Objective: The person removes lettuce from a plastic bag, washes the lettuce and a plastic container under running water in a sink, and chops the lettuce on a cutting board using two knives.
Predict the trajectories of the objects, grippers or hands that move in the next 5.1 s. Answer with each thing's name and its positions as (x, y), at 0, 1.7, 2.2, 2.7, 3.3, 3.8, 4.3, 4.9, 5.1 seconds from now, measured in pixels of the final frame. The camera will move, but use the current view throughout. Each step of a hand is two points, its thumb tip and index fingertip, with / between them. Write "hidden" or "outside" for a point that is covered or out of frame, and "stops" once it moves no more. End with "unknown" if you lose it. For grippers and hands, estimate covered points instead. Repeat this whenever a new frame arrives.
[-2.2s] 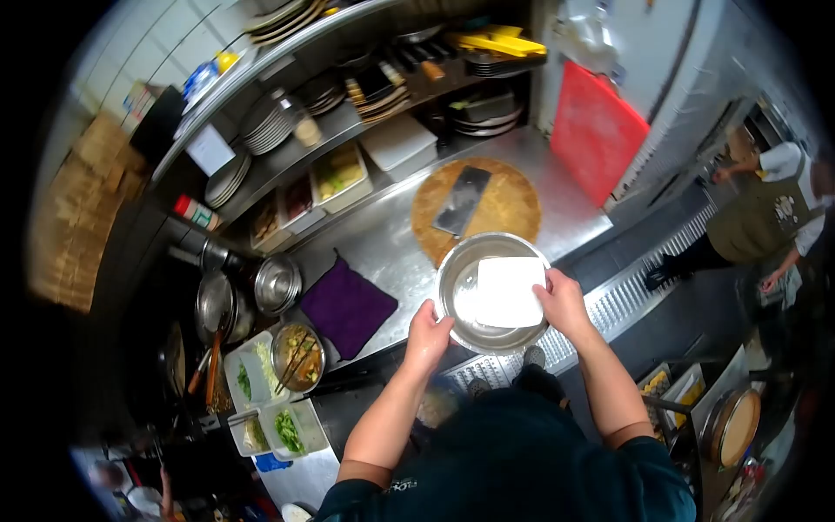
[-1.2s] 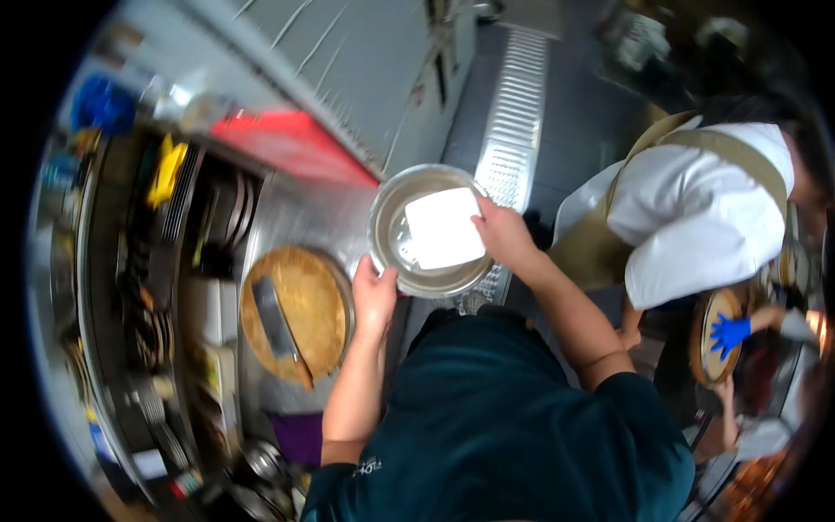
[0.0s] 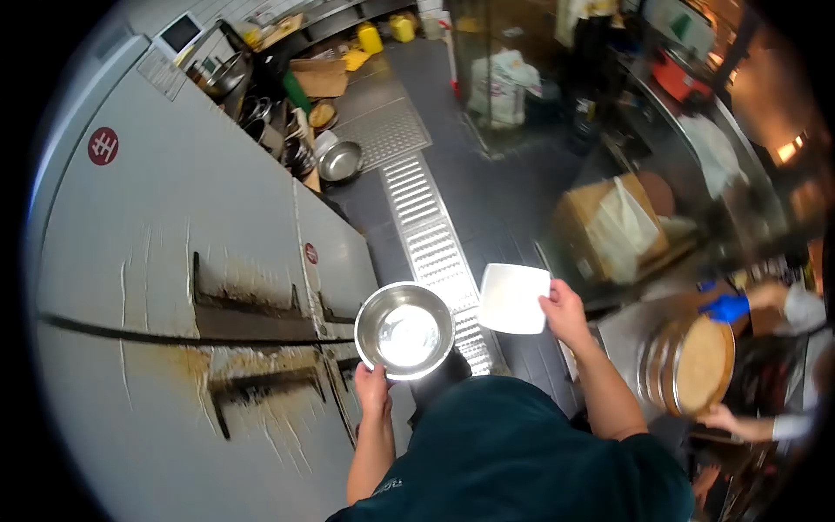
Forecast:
steel mixing bowl: (404, 330) (301, 153) stops
white square plate: (514, 299) (378, 31) (365, 21) outside outside outside outside outside outside
left hand: (382, 364)/(381, 357) (304, 130)/(305, 136) (317, 122)/(319, 124) (340, 54)/(341, 57) (335, 46)/(336, 48) (348, 24)/(348, 26) (347, 15)/(347, 17) (359, 10)/(359, 13) (365, 12)/(365, 15)
right hand: (542, 299)/(542, 288) (394, 29)/(396, 29) (377, 22)/(379, 22) outside outside outside outside outside outside

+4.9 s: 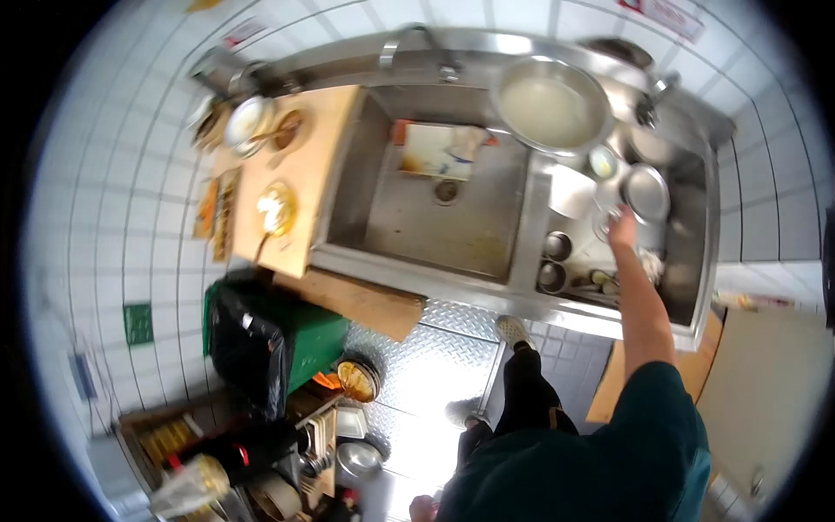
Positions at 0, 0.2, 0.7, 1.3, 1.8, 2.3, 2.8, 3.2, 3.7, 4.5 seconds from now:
left hand: (436, 492)/(433, 492) (442, 503)/(440, 502) (461, 520)/(463, 518) outside outside outside outside outside outside outside
right hand: (609, 216)/(618, 205) (648, 229)/(650, 226) (422, 372)/(422, 356) (327, 497)/(319, 489) outside outside outside outside outside outside

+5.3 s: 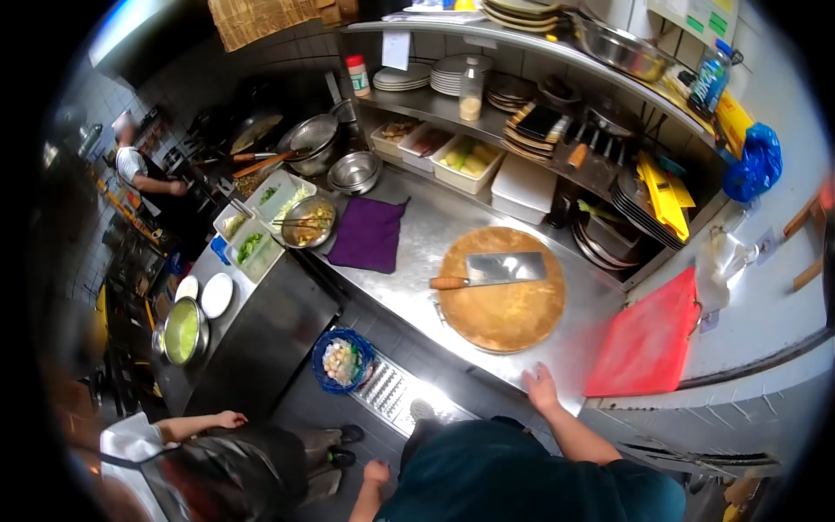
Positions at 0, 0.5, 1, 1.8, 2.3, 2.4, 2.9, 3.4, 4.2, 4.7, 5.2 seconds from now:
left hand: (387, 462)/(384, 463) (357, 414)/(354, 416) (359, 419)/(356, 419) (327, 372)/(327, 373) (306, 382)/(306, 382) (303, 380)/(304, 379) (303, 369)/(303, 372) (296, 383)/(296, 386) (301, 410)/(302, 412) (300, 388)/(302, 391) (316, 358)/(320, 351)
right hand: (526, 374)/(537, 364) (523, 346)/(545, 347) (527, 318)/(549, 319) (517, 327)/(541, 323) (513, 321)/(536, 323) (513, 321)/(536, 323) unknown

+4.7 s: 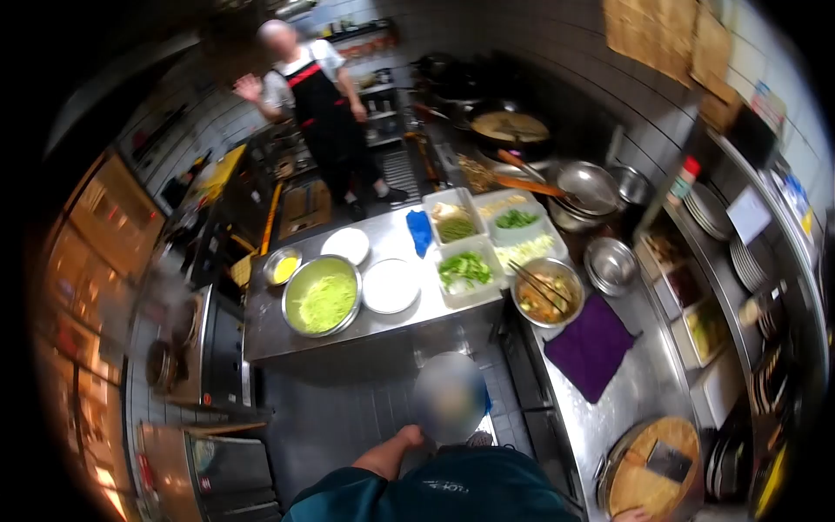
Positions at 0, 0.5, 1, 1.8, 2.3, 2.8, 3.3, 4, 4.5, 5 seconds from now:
left hand: (422, 437)/(419, 436) (466, 431)/(471, 423) (498, 468)/(496, 461) outside outside outside outside outside outside outside
right hand: (642, 494)/(650, 496) (637, 510)/(650, 517) outside outside outside unknown

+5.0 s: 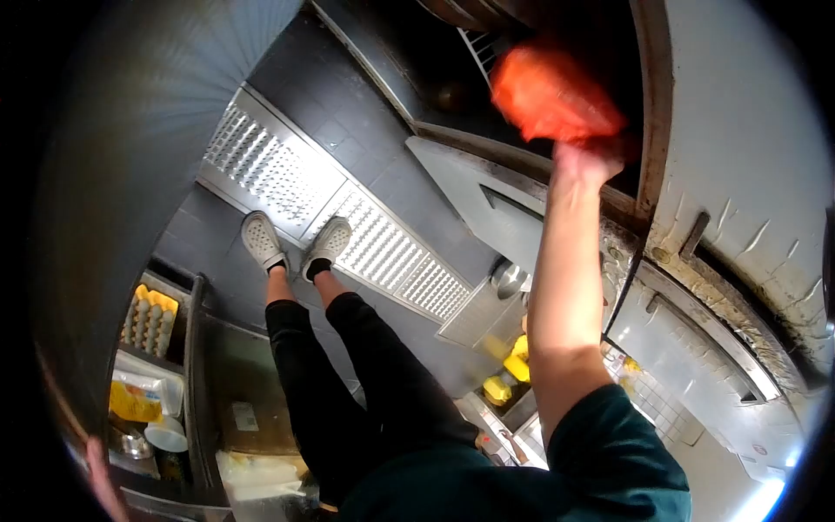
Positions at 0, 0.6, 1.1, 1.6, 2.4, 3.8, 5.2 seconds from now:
gray refrigerator door: (130, 163) (295, 103) (452, 4) (452, 4) hidden hidden hidden
red plastic bag: (555, 98) (619, 430) hidden hidden hidden hidden hidden
right hand: (622, 121)/(613, 91) (669, 439)/(636, 433) unknown

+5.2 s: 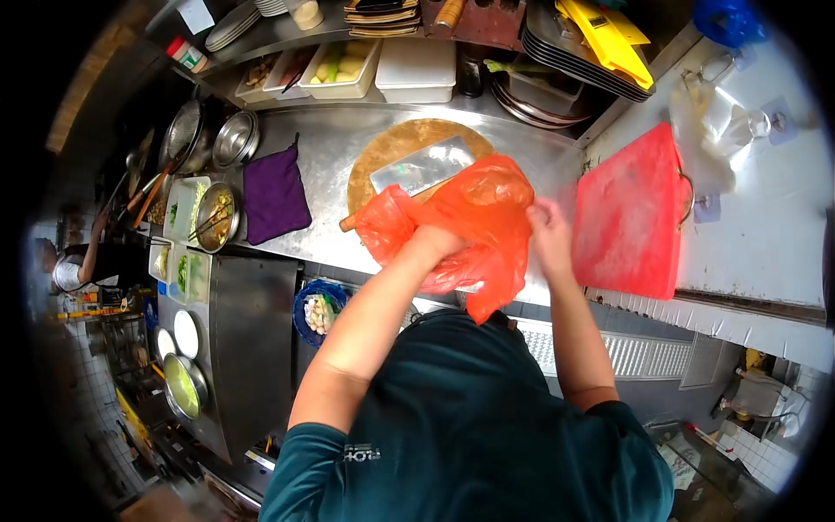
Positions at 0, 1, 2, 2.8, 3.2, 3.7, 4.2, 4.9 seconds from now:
red plastic bag: (457, 228) (431, 215) (448, 209) (471, 164) (540, 138) (542, 132) (331, 190) (293, 290)
head of green lettuce: hidden hidden hidden (432, 254) (418, 236) (443, 194) (458, 194) (458, 194)
left hand: (492, 224)/(489, 203) (440, 200)/(446, 187) (452, 192)/(458, 185) (413, 276)/(415, 253) (381, 273)/(392, 253) (429, 232)/(407, 187) (325, 208)/(330, 191) (311, 306)/(263, 294)
right hand: (531, 212)/(534, 202) (485, 218)/(496, 196) (492, 241)/(493, 227) (545, 122)/(530, 123) (613, 151)/(603, 125) (636, 143)/(621, 114) (366, 237)/(357, 212) (298, 273)/(289, 270)

